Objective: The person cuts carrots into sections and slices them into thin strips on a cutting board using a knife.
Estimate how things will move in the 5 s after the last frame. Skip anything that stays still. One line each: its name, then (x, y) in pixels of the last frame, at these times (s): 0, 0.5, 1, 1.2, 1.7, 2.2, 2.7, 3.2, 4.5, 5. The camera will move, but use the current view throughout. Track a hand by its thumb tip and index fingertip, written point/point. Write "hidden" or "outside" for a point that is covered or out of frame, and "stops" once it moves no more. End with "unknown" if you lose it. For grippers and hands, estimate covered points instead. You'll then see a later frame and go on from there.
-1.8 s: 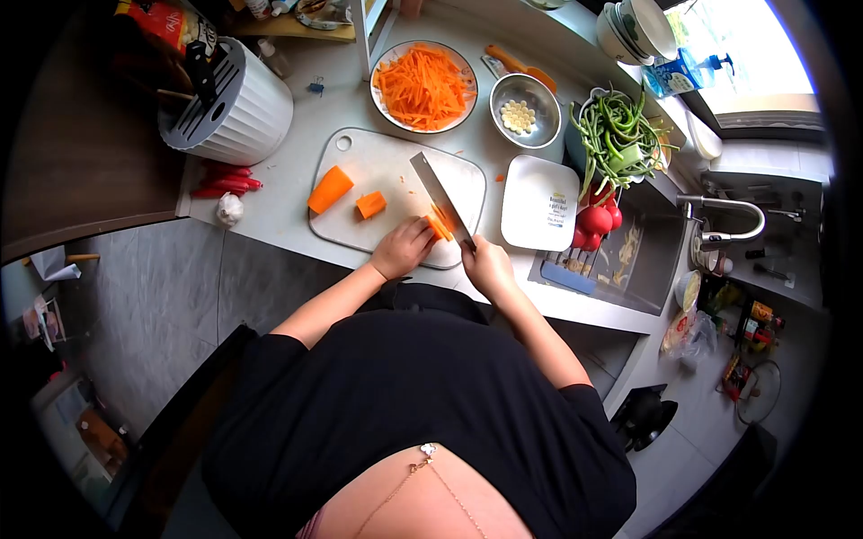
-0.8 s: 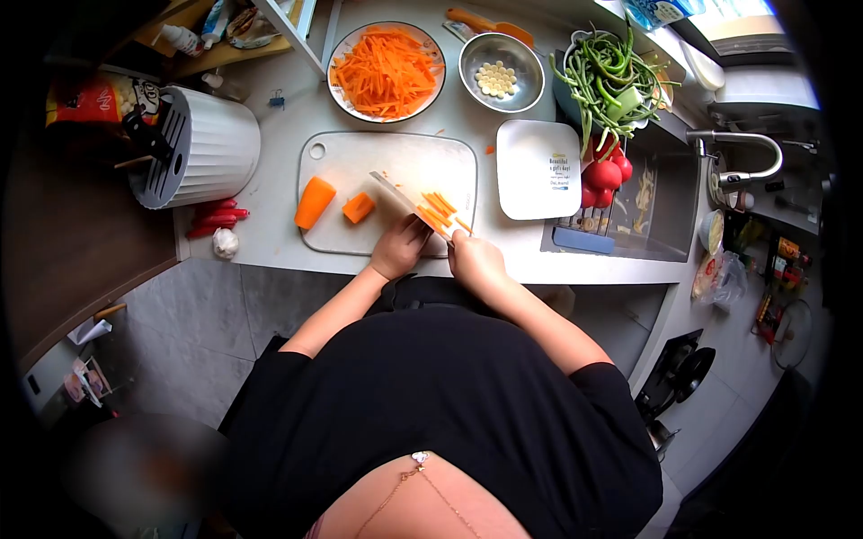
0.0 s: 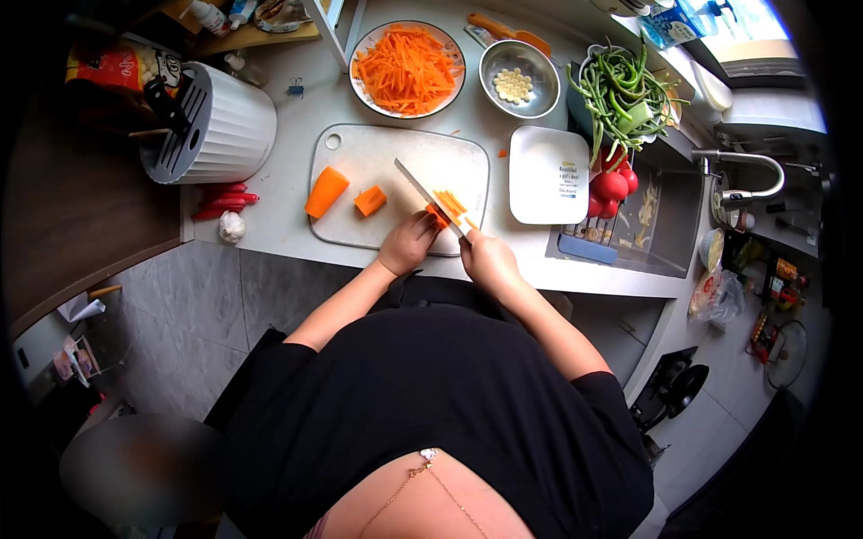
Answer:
steel kitchen cleaver: (430, 197) (421, 190) (431, 196) (427, 198) (413, 197) (425, 180) (439, 191) (435, 185) (430, 190) (414, 180)
right hand: (463, 242)/(473, 248) (453, 232)/(461, 233) (462, 242)/(473, 246) (460, 244)/(471, 248) (452, 235)/(459, 236) (457, 229)/(468, 230) (470, 231)/(480, 236) (465, 227)/(476, 231) (465, 231)/(476, 236) (446, 220)/(458, 223)

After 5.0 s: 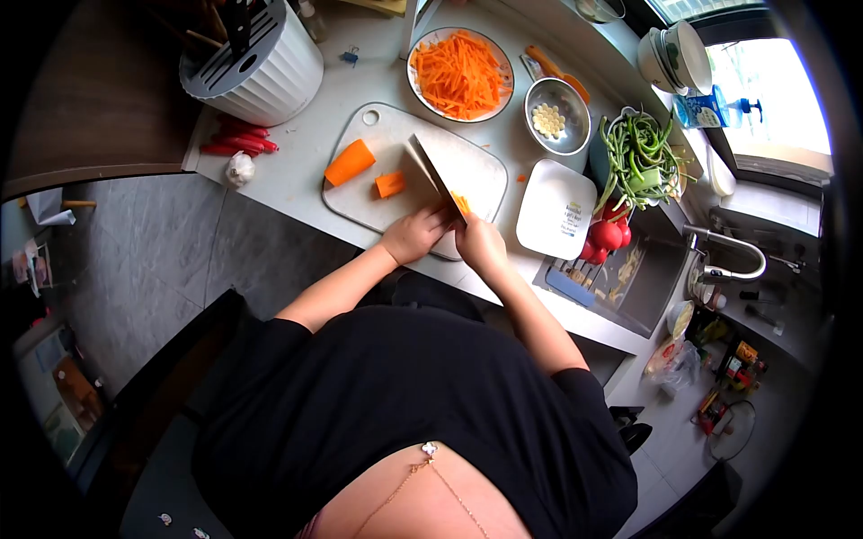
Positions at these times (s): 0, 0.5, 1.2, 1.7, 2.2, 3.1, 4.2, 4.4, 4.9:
left hand: (445, 233)/(454, 220) (446, 233)/(453, 219) (444, 234)/(449, 223) (446, 234)/(453, 221) (442, 236)/(448, 225) (438, 237)/(445, 222) (422, 236)/(433, 225) stops
right hand: (458, 223)/(467, 230) (467, 238)/(476, 244) (468, 234)/(474, 241) (465, 234)/(474, 241) (472, 230)/(477, 237) (466, 239)/(473, 244) (455, 241)/(463, 248) stops

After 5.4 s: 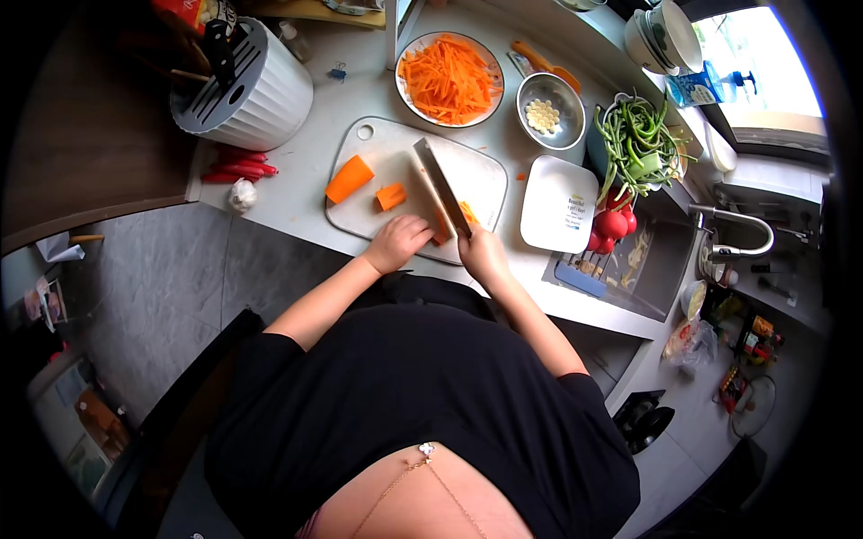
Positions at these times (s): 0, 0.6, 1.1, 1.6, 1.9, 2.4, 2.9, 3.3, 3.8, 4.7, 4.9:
steel kitchen cleaver: (444, 187) (443, 195) (442, 199) (439, 184) (477, 182) (451, 200) (447, 217) (444, 219) (442, 212) (433, 206) (431, 194)
right hand: (461, 232)/(466, 234) (457, 241)/(463, 245) (456, 244)/(462, 252) (453, 231)/(457, 233) (485, 229)/(489, 234) (463, 247)/(469, 250) (470, 263)/(478, 271) (466, 264)/(474, 272) (464, 261)/(472, 269) (454, 256)/(462, 262) (453, 243)/(460, 247)

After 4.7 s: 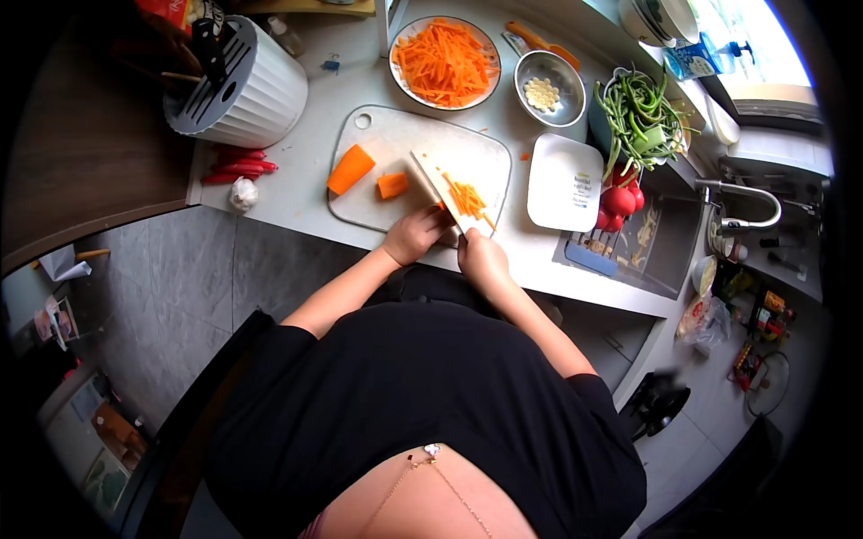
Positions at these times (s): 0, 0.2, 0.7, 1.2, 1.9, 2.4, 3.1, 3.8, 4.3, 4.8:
steel kitchen cleaver: (437, 191) (434, 179) (439, 192) (433, 168) (440, 191) (462, 181) (456, 173) (444, 174) (440, 193) (425, 178)
thin carrot slab: (442, 208) (444, 210) (447, 215) hidden hidden (450, 218) (451, 220) (451, 224) (444, 227) (445, 234)
right hand: (462, 241)/(470, 246) (460, 227)/(467, 232) (462, 241)/(470, 245) (453, 218)/(460, 221) (459, 238)/(467, 244) (478, 231)/(483, 232) (472, 222)/(476, 220) (466, 219)/(472, 220) (464, 237)/(472, 243) (452, 224)/(462, 230)

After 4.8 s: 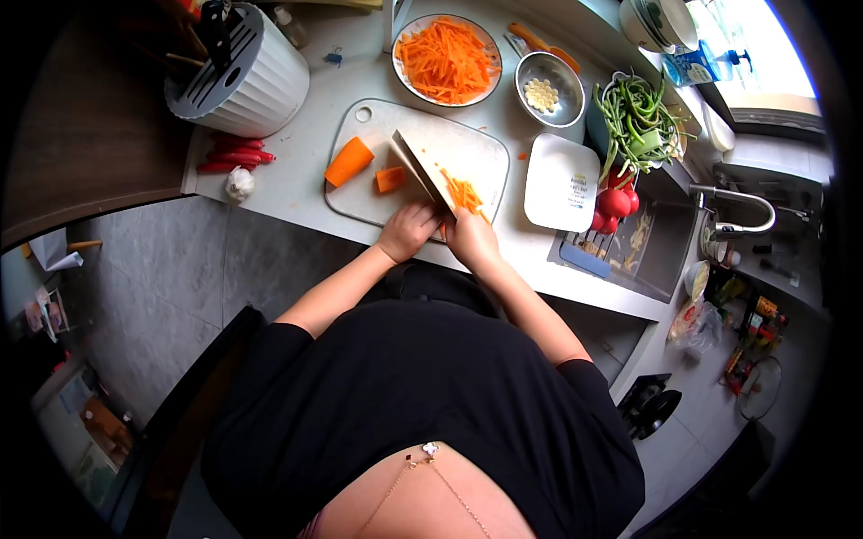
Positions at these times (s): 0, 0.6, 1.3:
steel kitchen cleaver: (423, 172) (436, 187) (440, 186)

